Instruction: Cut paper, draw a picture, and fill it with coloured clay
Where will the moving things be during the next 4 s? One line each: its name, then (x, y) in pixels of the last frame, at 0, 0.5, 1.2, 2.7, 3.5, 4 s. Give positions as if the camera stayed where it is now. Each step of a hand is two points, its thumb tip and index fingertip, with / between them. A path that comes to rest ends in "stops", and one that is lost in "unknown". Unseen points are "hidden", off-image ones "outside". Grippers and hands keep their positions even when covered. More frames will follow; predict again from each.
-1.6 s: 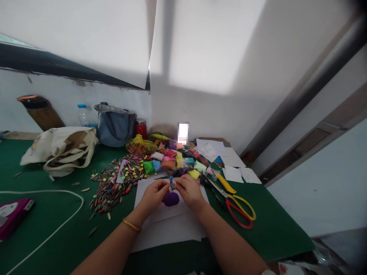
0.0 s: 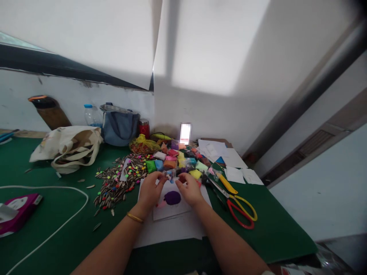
small plastic bag of blue clay: (172, 176) (176, 177) (173, 182) (174, 183) hidden hidden
left hand: (166, 178)/(165, 179) (170, 183)/(170, 179) (172, 184)/(173, 185) (171, 187)/(172, 189) (173, 188)/(174, 192) (175, 187)/(175, 193)
right hand: (177, 181)/(178, 177) (180, 179)/(181, 184) (175, 186)/(175, 189) (175, 187)/(176, 191) (179, 188)/(179, 191) (177, 189)/(178, 193)

